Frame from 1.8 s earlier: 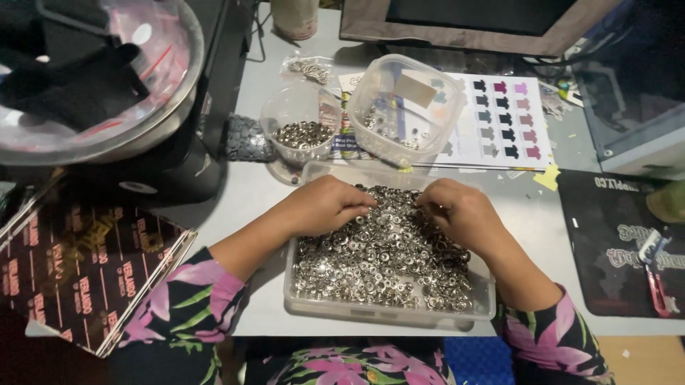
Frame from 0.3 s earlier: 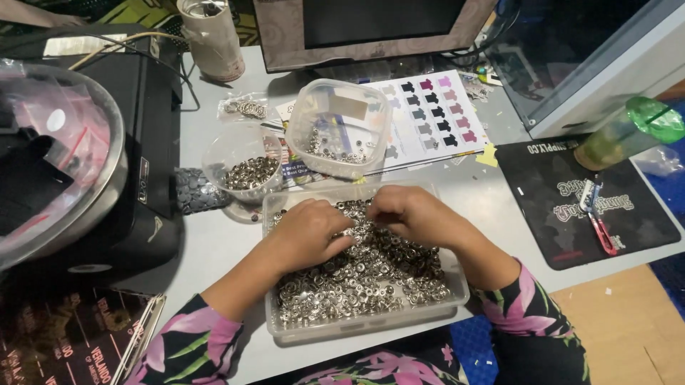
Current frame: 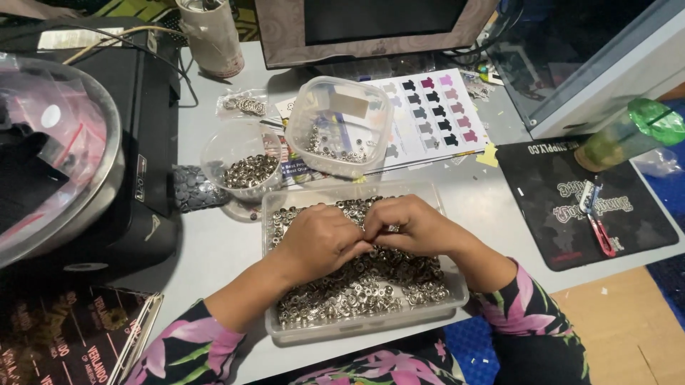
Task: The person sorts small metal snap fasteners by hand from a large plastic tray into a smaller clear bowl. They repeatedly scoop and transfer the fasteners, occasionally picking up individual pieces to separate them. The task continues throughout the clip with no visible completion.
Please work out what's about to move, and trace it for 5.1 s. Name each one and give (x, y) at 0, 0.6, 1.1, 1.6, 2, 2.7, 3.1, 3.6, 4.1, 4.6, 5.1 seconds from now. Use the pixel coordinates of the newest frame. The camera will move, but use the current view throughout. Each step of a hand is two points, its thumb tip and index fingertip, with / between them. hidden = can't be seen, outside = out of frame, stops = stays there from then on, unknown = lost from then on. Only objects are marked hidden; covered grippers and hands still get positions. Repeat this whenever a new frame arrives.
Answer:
small silver snap fastener: hidden hidden hidden hidden hidden (365, 235) (363, 239) (364, 238) (368, 221) (380, 136) hidden
left hand: (372, 245)/(353, 247) (348, 221)/(345, 219) (344, 217)/(344, 216) (344, 221)/(348, 222) (347, 232)/(343, 234) (361, 234)/(365, 233) (362, 234)/(362, 242) (359, 236)/(359, 239) (353, 234)/(366, 226) (335, 232)/(331, 225) (329, 231)/(329, 225)
right hand: (369, 242)/(365, 241) (383, 230)/(373, 234) (383, 224)/(372, 224) (373, 235)/(379, 229) (372, 226)/(370, 227) (368, 236)/(361, 235) (367, 238)/(361, 234) (367, 238)/(359, 235) (376, 229)/(368, 223) (389, 153)/(377, 139) (397, 181)/(381, 178)

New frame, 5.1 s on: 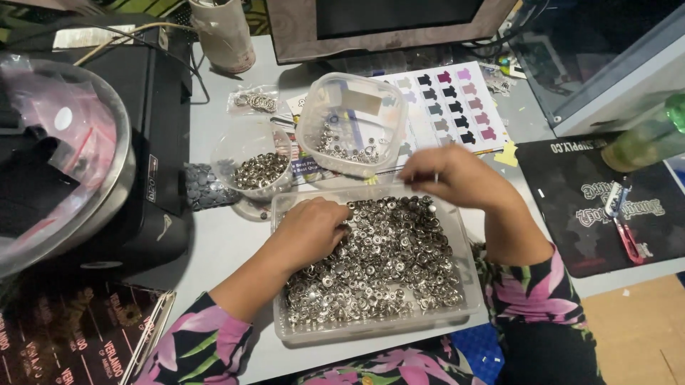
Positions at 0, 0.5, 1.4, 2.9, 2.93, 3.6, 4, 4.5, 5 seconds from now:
left hand: (341, 233)/(341, 227) (343, 239)/(344, 228) (365, 242)/(351, 239) (340, 223)/(338, 225) (341, 232)/(341, 230) (349, 237)/(348, 244) (353, 237)/(351, 235) (350, 246)/(351, 239) (358, 242)/(343, 243)
right hand: (412, 185)/(396, 182) (414, 222)/(413, 221) (373, 246)/(369, 242) (396, 237)/(393, 229) (395, 237)/(392, 231) (395, 236)/(392, 236) (394, 245)/(392, 241) (386, 230)/(384, 230) (382, 234)/(374, 232)

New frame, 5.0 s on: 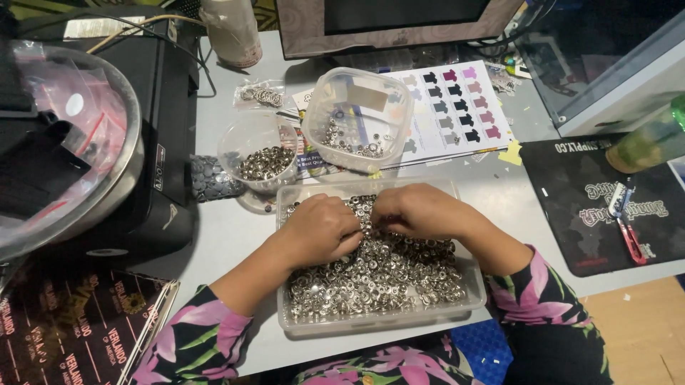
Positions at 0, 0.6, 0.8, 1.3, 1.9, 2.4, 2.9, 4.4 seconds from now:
left hand: (361, 235)/(345, 236) (349, 243)/(353, 242) (346, 268)/(350, 255) (346, 238)/(350, 241) (340, 264)/(349, 251) (353, 239)/(352, 237) (357, 225)/(357, 223) (341, 193)/(347, 189)
right hand: (385, 227)/(377, 225) (393, 238)/(393, 237) (390, 231)/(389, 231) (386, 234)/(385, 232) (402, 258)/(384, 253) (413, 221)/(404, 223) (428, 221)/(429, 219) (397, 127)/(394, 121)

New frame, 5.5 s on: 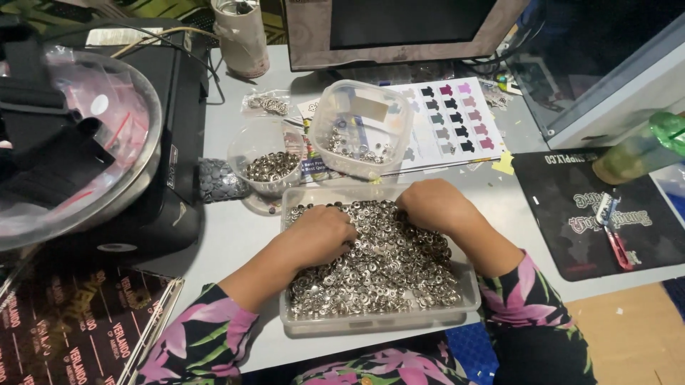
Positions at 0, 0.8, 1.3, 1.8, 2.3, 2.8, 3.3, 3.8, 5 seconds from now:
left hand: (343, 249)/(349, 243) (361, 224)/(363, 222) (275, 154)/(275, 151) (336, 190)/(334, 189) (358, 220)/(353, 220) (377, 243)/(366, 237) (343, 210)/(334, 215) (263, 158)/(259, 163) (378, 248)/(363, 240)
right hand: (413, 213)/(411, 214) (382, 230)/(382, 223) (413, 250)/(408, 241) (415, 231)/(409, 234) (415, 234)/(407, 235) (382, 238)/(378, 237) (409, 250)/(410, 241) (422, 244)/(419, 241) (382, 241)/(380, 239)

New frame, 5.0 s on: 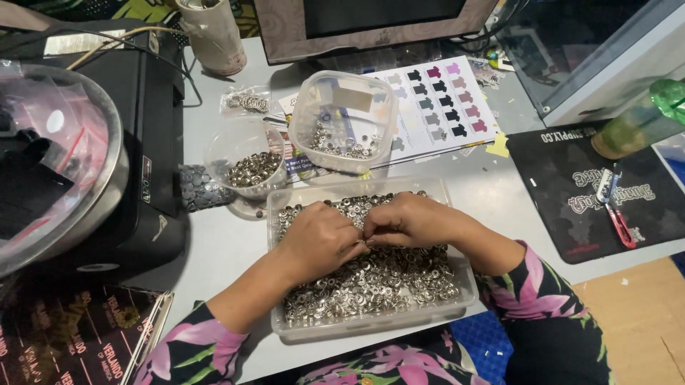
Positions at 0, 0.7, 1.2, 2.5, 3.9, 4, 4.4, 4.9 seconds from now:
left hand: (369, 247)/(353, 240) (324, 195)/(317, 207) (265, 164)/(261, 160) (274, 166)/(266, 177) (326, 252)/(330, 251) (336, 254)/(339, 253) (336, 242)/(345, 248) (337, 257)/(343, 254)
right hand: (372, 239)/(370, 238) (390, 235)/(389, 230) (402, 244)/(404, 241) (393, 138)/(387, 133) (387, 240)/(381, 237) (384, 249)/(377, 247) (388, 242)/(383, 240) (385, 248)/(378, 250)

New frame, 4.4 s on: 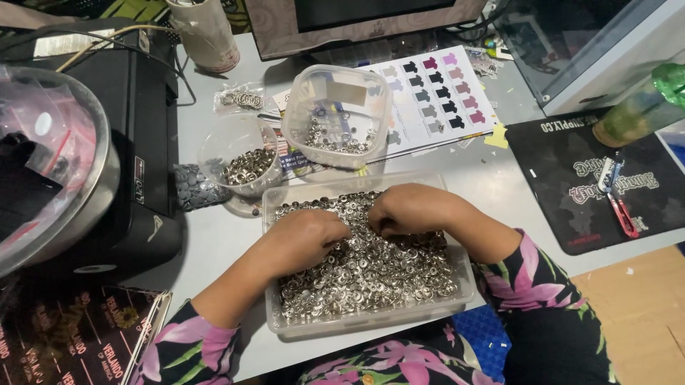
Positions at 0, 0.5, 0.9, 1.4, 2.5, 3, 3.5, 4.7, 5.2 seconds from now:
small silver snap fastener: hidden hidden hidden hidden hidden hidden hidden (395, 222) (406, 149)
left hand: (332, 238)/(342, 243) (334, 252)/(341, 250) (343, 257)/(340, 250) (350, 244)/(346, 243) (244, 164)/(234, 155) (310, 227)/(310, 223) (314, 230)/(317, 234) (333, 271)/(339, 270) (342, 255)/(347, 259)
right hand: (386, 236)/(381, 235) (382, 243)/(376, 244) (378, 247)/(376, 248) (381, 241)/(371, 238) (369, 222)/(361, 222) (374, 223)/(373, 222) (390, 132)/(381, 125) (383, 236)/(381, 235) (410, 149)/(407, 152)

